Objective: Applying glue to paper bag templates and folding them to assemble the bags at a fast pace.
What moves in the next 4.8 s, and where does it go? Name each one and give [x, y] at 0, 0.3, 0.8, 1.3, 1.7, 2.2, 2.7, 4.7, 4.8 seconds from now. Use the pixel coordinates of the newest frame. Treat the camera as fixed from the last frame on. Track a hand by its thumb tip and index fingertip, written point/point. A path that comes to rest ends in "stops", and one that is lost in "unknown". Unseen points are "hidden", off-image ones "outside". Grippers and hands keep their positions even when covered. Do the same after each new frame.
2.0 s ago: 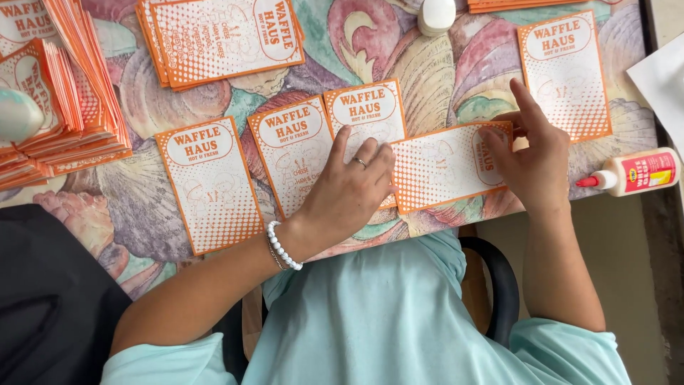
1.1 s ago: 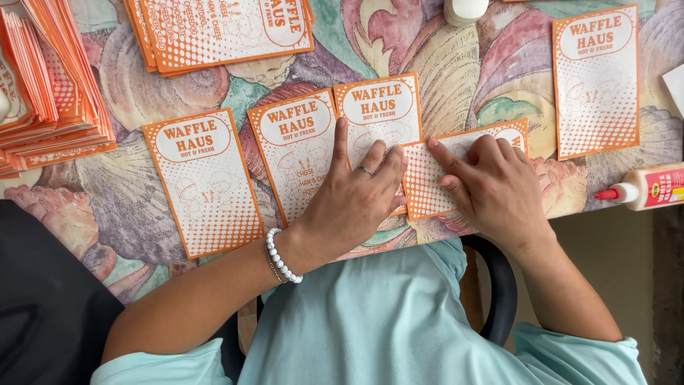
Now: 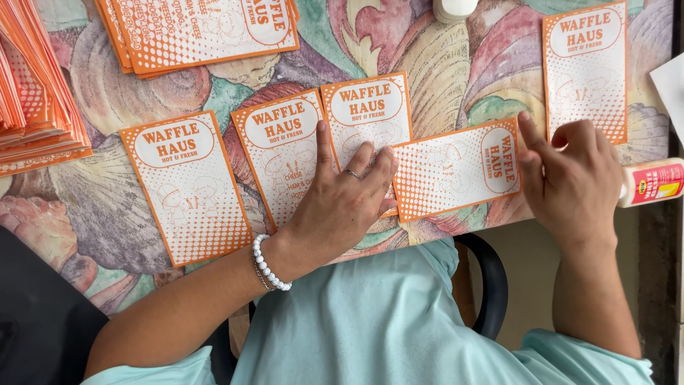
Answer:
orange and white Waffle Haus paper bag: [456, 169] [455, 168] [458, 166] [468, 171] [465, 171] [472, 179] [500, 227] [452, 216] [454, 214]
left hand: [398, 203]/[394, 155] [395, 198]/[394, 156] [396, 199]/[394, 155] [409, 209]/[407, 171] [408, 208]/[407, 184] [397, 191]/[392, 149] [426, 231]/[422, 215] [381, 196]/[376, 195] [384, 198]/[378, 196]
right hand: [523, 149]/[518, 117] [497, 159]/[490, 127] [526, 142]/[519, 119] [518, 191]/[592, 159] [473, 183]/[535, 126] [440, 172]/[434, 103] [524, 211]/[608, 171] [663, 180]/[651, 204] [655, 187]/[615, 188]

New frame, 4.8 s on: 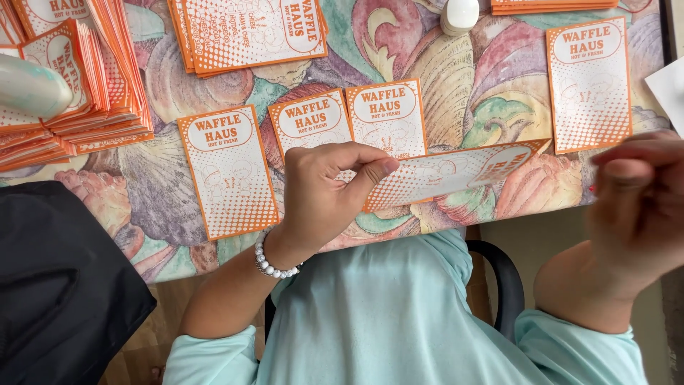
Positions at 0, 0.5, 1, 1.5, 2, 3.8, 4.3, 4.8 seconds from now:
orange and white Waffle Haus paper bag: [454, 174] [438, 165] [436, 166] [448, 173] [440, 160] [442, 126] [443, 125] [437, 125]
left hand: [393, 161]/[388, 162] [378, 148]/[373, 151] [379, 146]/[372, 149] [400, 172]/[394, 169] [383, 172]/[373, 170] [377, 112]/[373, 118] [382, 118]/[377, 118] [377, 118]/[371, 120]
right hand: [634, 154]/[604, 165] [578, 135]/[578, 133] [598, 111]/[574, 117] [404, 171]/[417, 163] [514, 129]/[518, 145] unknown

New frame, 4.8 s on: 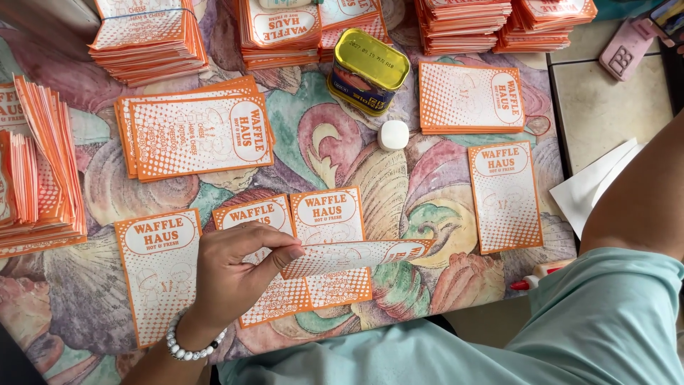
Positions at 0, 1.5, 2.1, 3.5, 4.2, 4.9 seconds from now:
orange and white Waffle Haus paper bag: [356, 257] [377, 262] [342, 239] [583, 215] [513, 191] [507, 198]
left hand: [301, 249]/[296, 250] [314, 287]/[312, 278] [277, 262]/[275, 265] [381, 334]/[369, 330] [356, 302]/[353, 310] [357, 306]/[357, 302]
right hand: [677, 88]/[660, 89] outside outside [604, 241]/outside [510, 211]/[552, 178] [496, 207]/[537, 179]

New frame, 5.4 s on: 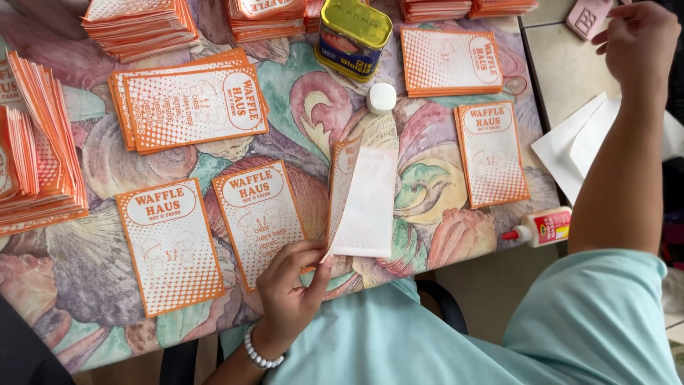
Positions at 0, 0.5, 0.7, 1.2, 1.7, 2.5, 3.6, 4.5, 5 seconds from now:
Waffle Haus paper bag template with white inside: [353, 200] [363, 199] [363, 198] [360, 196] [342, 185] [357, 190] [376, 191] [374, 193] [371, 189]
white glue bottle with red nozzle: [544, 228] [544, 228] [544, 228] [544, 228] [544, 228] [544, 228] [539, 218] [491, 239] [392, 237]
left hand: [327, 258]/[326, 255] [325, 246]/[322, 249] [327, 248]/[324, 250] [323, 247]/[319, 247] [312, 251]/[310, 248] [334, 301]/[324, 254] [330, 298]/[333, 259] [334, 301]/[334, 264] [334, 300]/[332, 258]
right hand: [622, 25]/[607, 17] [645, 1]/outside outside/[628, 4] outside [588, 28]/[587, 24] [399, 241]/[400, 211] [533, 206]/[567, 217] [457, 237]/[499, 204] [372, 243]/[384, 250]

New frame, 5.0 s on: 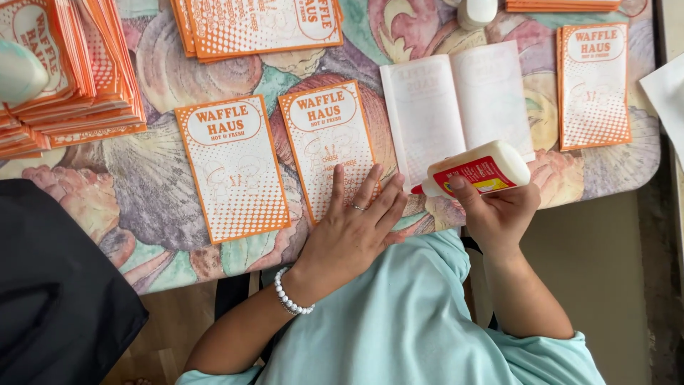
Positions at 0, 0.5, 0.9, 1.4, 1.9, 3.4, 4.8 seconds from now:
white glue bottle with red nozzle: [478, 172] [471, 173] [481, 173] [510, 169] [545, 165] [617, 152] [462, 154]
right hand: [453, 177]/[464, 187] [449, 175]/[461, 185] [460, 173]/[471, 184] [492, 166]/[502, 183] [527, 159]/[540, 178] [647, 142]/[654, 145] [439, 161]/[462, 172]

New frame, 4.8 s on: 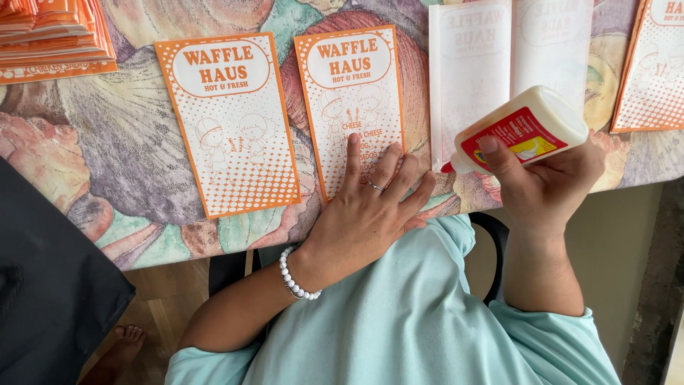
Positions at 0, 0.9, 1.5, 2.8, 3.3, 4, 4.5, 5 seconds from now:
Waffle Haus paper bag template with white inside: [511, 77] [508, 74] [497, 84] [502, 83] [498, 83] [606, 86] [558, 78] [508, 114]
white glue bottle with red nozzle: [518, 133] [534, 79] [539, 38] outside outside outside outside outside
left hand: [425, 222]/[432, 173] [425, 215]/[430, 174] [425, 214]/[426, 173] [424, 214]/[428, 173] [414, 207]/[427, 173] [422, 199]/[417, 161] [520, 56]/outside [491, 70]/[528, 30]
right hand: [484, 137]/[508, 152] [504, 79]/[527, 93] [504, 43]/[536, 52] outside outside outside outside outside

